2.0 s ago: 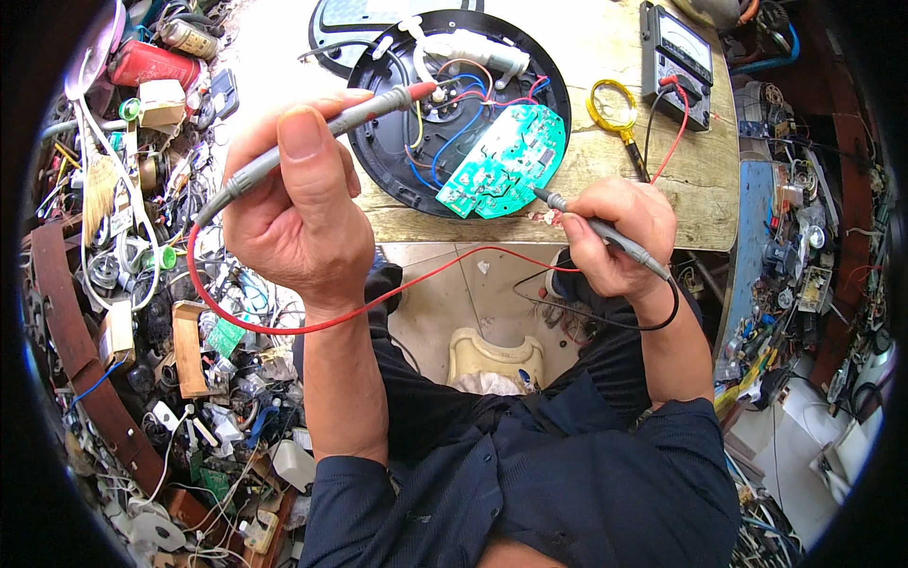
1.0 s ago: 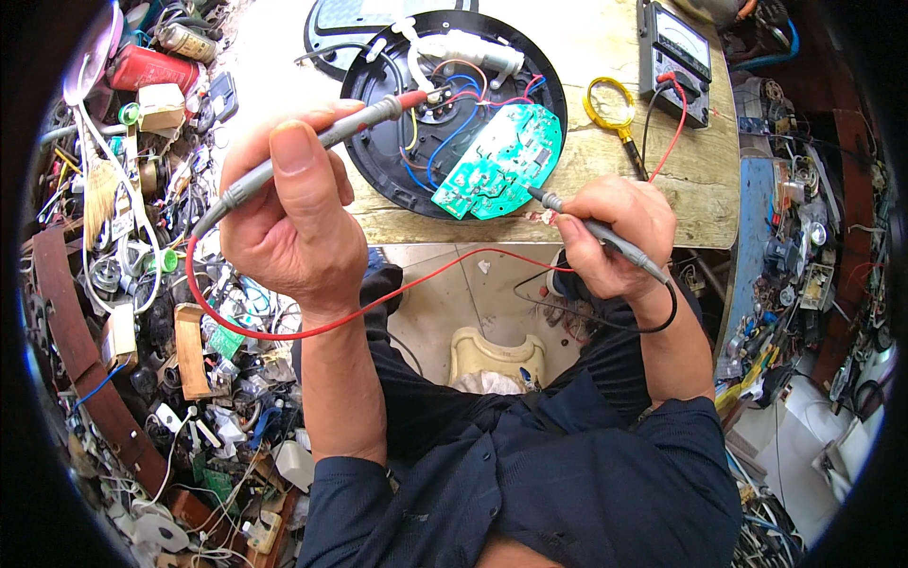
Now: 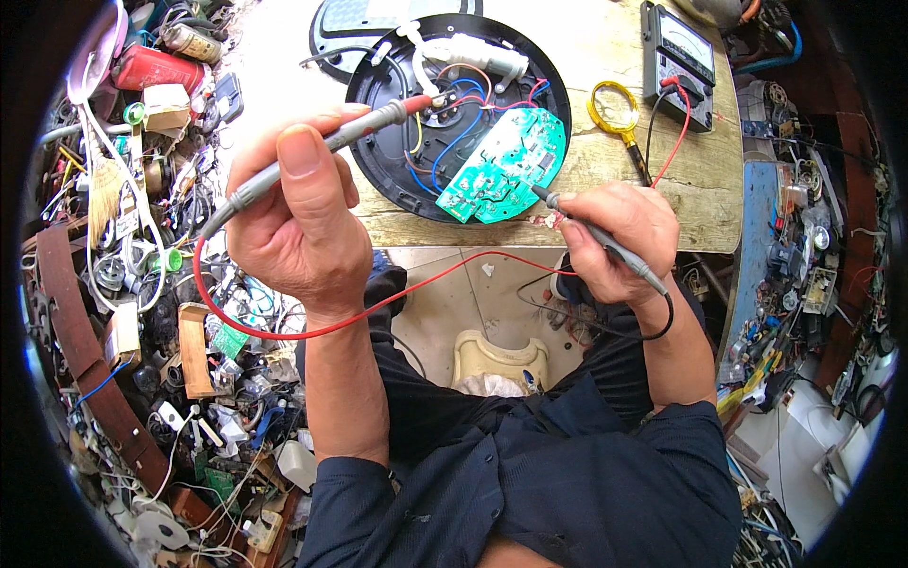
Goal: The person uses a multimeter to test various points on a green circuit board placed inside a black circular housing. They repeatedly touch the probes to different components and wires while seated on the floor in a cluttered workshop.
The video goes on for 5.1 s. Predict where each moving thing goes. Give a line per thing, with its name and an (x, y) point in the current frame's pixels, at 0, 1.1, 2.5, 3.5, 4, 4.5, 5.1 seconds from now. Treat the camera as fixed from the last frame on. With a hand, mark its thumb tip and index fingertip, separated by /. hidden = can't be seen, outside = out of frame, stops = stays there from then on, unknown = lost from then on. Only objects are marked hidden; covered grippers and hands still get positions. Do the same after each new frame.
grey multimeter probe with red tip and lead: (331, 142) (349, 135) (347, 136) (350, 140) (347, 137) (342, 139) (308, 141)
grey multimeter probe with black tip and lead: (599, 234) (604, 230) (595, 234) (593, 237) (594, 238) (594, 241) (547, 509)
left hand: (295, 138)/(318, 118) (304, 126)/(350, 117) (319, 125)/(340, 113) (328, 131)/(343, 113) (330, 128)/(348, 111) (331, 128)/(344, 110) (247, 128)/(323, 107)
right hand: (569, 223)/(568, 200) (572, 220)/(579, 203) (563, 221)/(570, 204) (560, 225)/(574, 215) (563, 226)/(577, 217) (569, 227)/(577, 218) (543, 496)/(513, 527)

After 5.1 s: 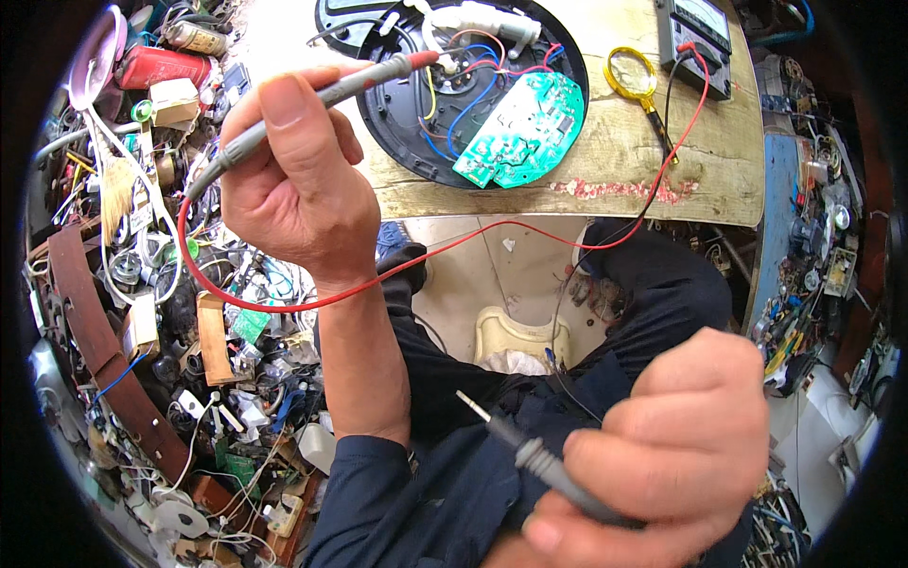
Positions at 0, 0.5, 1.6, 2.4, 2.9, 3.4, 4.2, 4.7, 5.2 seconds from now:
grey multimeter probe with red tip and lead: (318, 101) (309, 92) (318, 98) (337, 101) (337, 100) (334, 103) (336, 100) (326, 106) (325, 110)
grey multimeter probe with black tip and lead: (575, 490) (483, 430) (523, 328) (515, 328) (521, 331) (523, 332) (526, 340) (572, 441) (569, 461)
left hand: (254, 87)/(333, 69) (237, 82)/(314, 69) (263, 92)/(324, 83) (304, 93)/(337, 79) (321, 88)/(342, 76) (314, 92)/(336, 78) (318, 89)/(341, 75) (293, 84)/(356, 66) (268, 88)/(333, 61)
right hand: (570, 475)/(538, 510) (493, 495)/(516, 477) (492, 323)/(479, 313) (499, 321)/(477, 310) (499, 330)/(498, 316) (498, 334)/(501, 318) (502, 332)/(489, 323) (555, 450)/(551, 496) (589, 466)/(550, 531)

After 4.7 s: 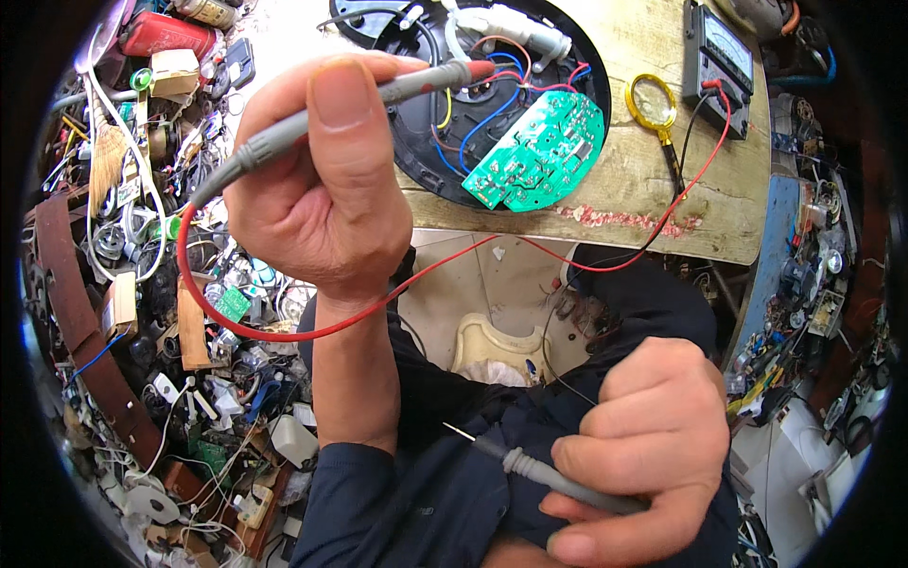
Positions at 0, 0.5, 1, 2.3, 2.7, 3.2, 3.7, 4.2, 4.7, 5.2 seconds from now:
grey multimeter probe with red tip and lead: (340, 109) (337, 112) (345, 113) (370, 110) (374, 109) (372, 112) (376, 110) (381, 112) stops
grey multimeter probe with black tip and lead: (570, 487) (568, 508) (559, 455) (684, 215) (679, 207) (669, 216) (642, 200) (629, 206) (634, 215) (633, 243)
left hand: (305, 82)/(378, 63) (273, 82)/(351, 53) (297, 86)/(356, 72) (352, 98)/(381, 85) (360, 95)/(384, 79) (360, 93)/(383, 85) (364, 97)/(386, 84) (370, 92)/(394, 76) (377, 93)/(396, 80) (383, 96)/(404, 80)
right hand: (552, 491)/(550, 540) (587, 513)/outside (546, 466)/(544, 473) (653, 203)/(674, 185) (646, 188)/(654, 179) (634, 195)/(649, 191) (617, 197)/(629, 175) (603, 199)/(614, 184) (606, 211)/(621, 196) (601, 233)/(616, 222)

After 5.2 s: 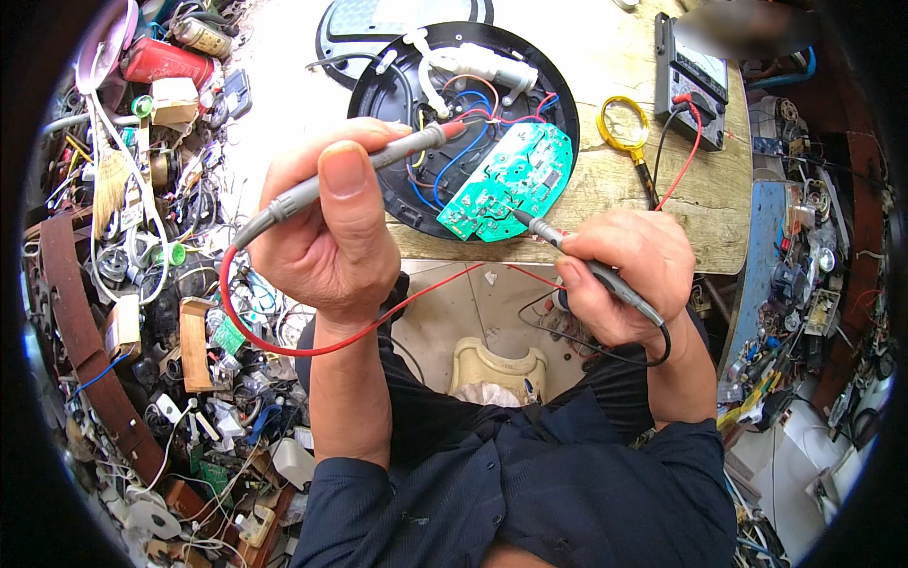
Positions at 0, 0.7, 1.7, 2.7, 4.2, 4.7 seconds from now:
grey multimeter probe with red tip and lead: (352, 168) (351, 163) (340, 142) (297, 110) (259, 136) (267, 137)
grey multimeter probe with black tip and lead: (593, 266) (529, 467) (524, 450) (661, 216) (593, 265) (588, 274)
left hand: (345, 158)/(367, 137) (283, 149)/(352, 123) (253, 116)/(352, 90) (219, 96)/(330, 79) (151, 157)/(273, 91) (178, 142)/(282, 105)
right hand: (564, 258)/(574, 247) (556, 483)/(544, 477) (567, 480)/(590, 468) (656, 208)/(650, 194) (572, 265)/(578, 246) (561, 273)/(572, 258)

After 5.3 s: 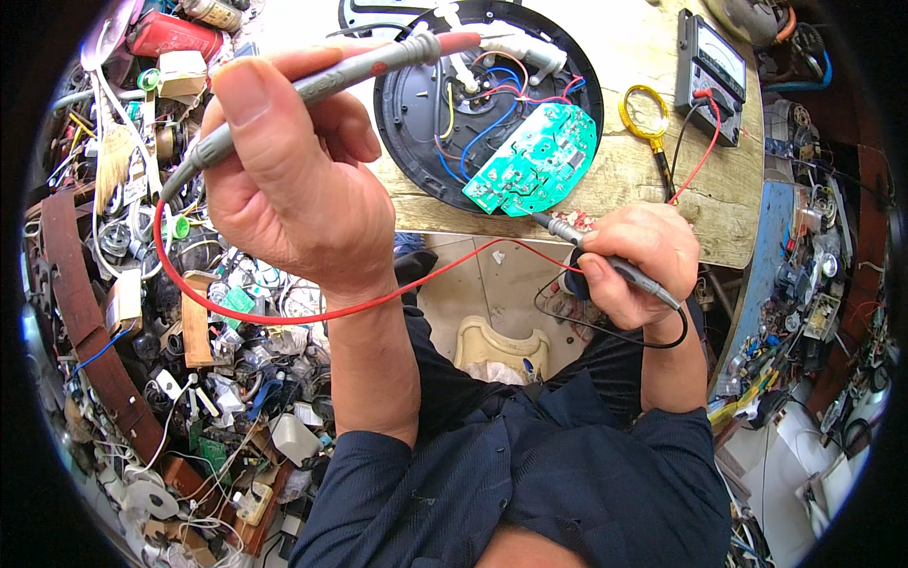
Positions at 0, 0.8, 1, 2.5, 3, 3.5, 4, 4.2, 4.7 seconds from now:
grey multimeter probe with red tip and lead: (312, 88) (317, 85) (320, 85) (334, 79) (341, 78) (344, 73) (338, 82) (349, 82) (360, 79)
left hand: (202, 90)/(328, 51) (206, 90)/(332, 47) (208, 90)/(333, 48) (223, 81)/(352, 45) (221, 73)/(353, 38) (230, 64)/(356, 47) (214, 88)/(340, 52) (225, 80)/(347, 53) (240, 65)/(361, 54)

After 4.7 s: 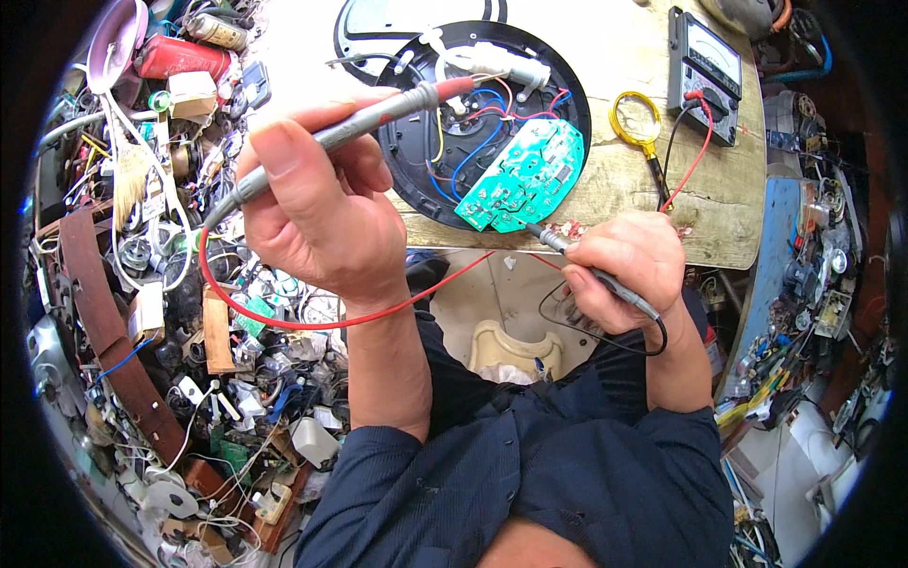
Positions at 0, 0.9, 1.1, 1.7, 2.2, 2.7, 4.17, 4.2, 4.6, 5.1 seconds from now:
grey multimeter probe with red tip and lead: (336, 135) (299, 149) (300, 143) (296, 149) (299, 148) (298, 149) (310, 144) stops
grey multimeter probe with black tip and lead: (594, 270) (606, 266) (606, 263) (592, 263) (585, 266) (581, 263) (582, 250) (582, 250) (585, 249) (594, 253)
left hand: (234, 138)/(339, 106) (222, 162)/(330, 113) (219, 152)/(327, 105) (215, 157)/(320, 106) (221, 159)/(323, 106) (216, 163)/(317, 106) (213, 159)/(322, 102) stops
right hand: (574, 263)/(579, 251) (574, 265)/(584, 241) (581, 256)/(586, 238) (567, 262)/(572, 242) (555, 260)/(562, 244) (552, 256)/(557, 239) (554, 247)/(562, 227) (553, 246)/(561, 227) (556, 245)/(564, 225) (566, 243)/(573, 228)

